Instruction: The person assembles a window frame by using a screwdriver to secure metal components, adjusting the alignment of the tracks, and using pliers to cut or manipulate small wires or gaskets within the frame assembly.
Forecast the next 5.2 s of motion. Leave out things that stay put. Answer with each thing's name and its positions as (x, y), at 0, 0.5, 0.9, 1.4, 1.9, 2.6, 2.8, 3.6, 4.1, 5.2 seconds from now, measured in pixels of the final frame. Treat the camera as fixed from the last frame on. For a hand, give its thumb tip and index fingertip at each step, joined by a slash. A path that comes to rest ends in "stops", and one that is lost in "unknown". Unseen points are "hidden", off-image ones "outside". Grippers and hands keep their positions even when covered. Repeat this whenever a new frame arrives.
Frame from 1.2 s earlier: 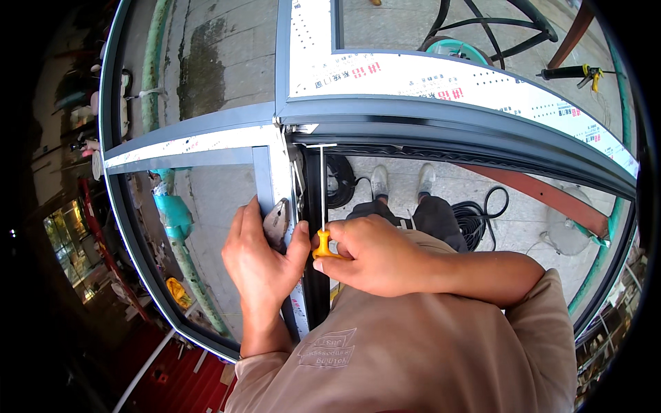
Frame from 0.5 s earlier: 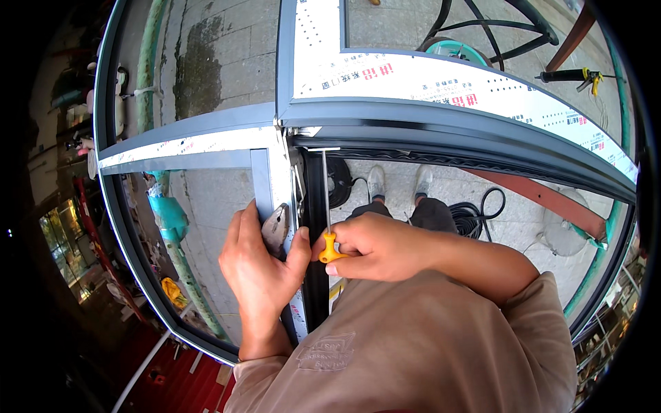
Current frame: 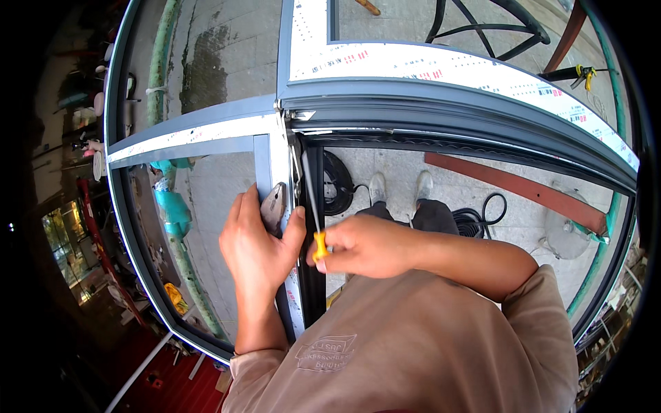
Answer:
yellow-handled screwdriver: (316, 217) (366, 237) (404, 289) hidden hidden (258, 350) (257, 349) (259, 345) (257, 345) (230, 157)
yellow and black pliers: (274, 214) (300, 325) (404, 310) (423, 333) (370, 328) (308, 286) (307, 292) (306, 287) (308, 285) (302, 280)
left hand: (294, 210)/(257, 189) (307, 299)/(303, 281) (391, 294)/(401, 282) (380, 287)/(404, 302) (321, 344)/(320, 334) (270, 344)/(272, 338) (269, 342)/(271, 336) (269, 342)/(273, 335) (269, 340)/(271, 332) (291, 167)/(249, 174)
right hand: (319, 269)/(320, 262) (375, 283)/(375, 263) (423, 304)/(412, 289) (435, 353)/(426, 362) (388, 361)/(388, 365) (331, 326)/(335, 324) (332, 332)/(336, 329) (324, 334)/(327, 328) (326, 327)/(331, 325) (321, 330)/(325, 325)

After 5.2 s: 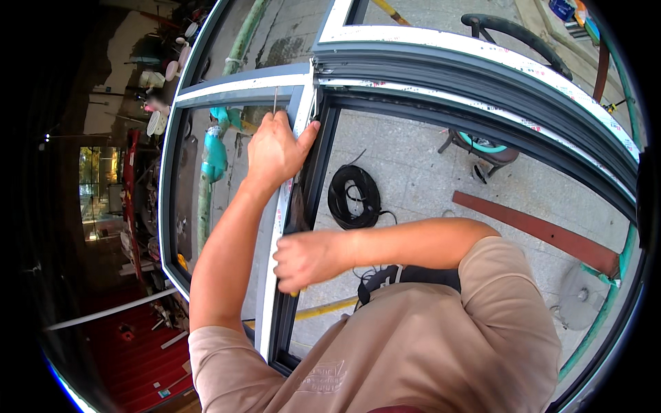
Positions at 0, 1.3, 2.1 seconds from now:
yellow and black pliers: (296, 227) (398, 171) (428, 131)
right hand: (297, 285)/(301, 278) (386, 179)/(386, 176) (416, 176)/(461, 131)

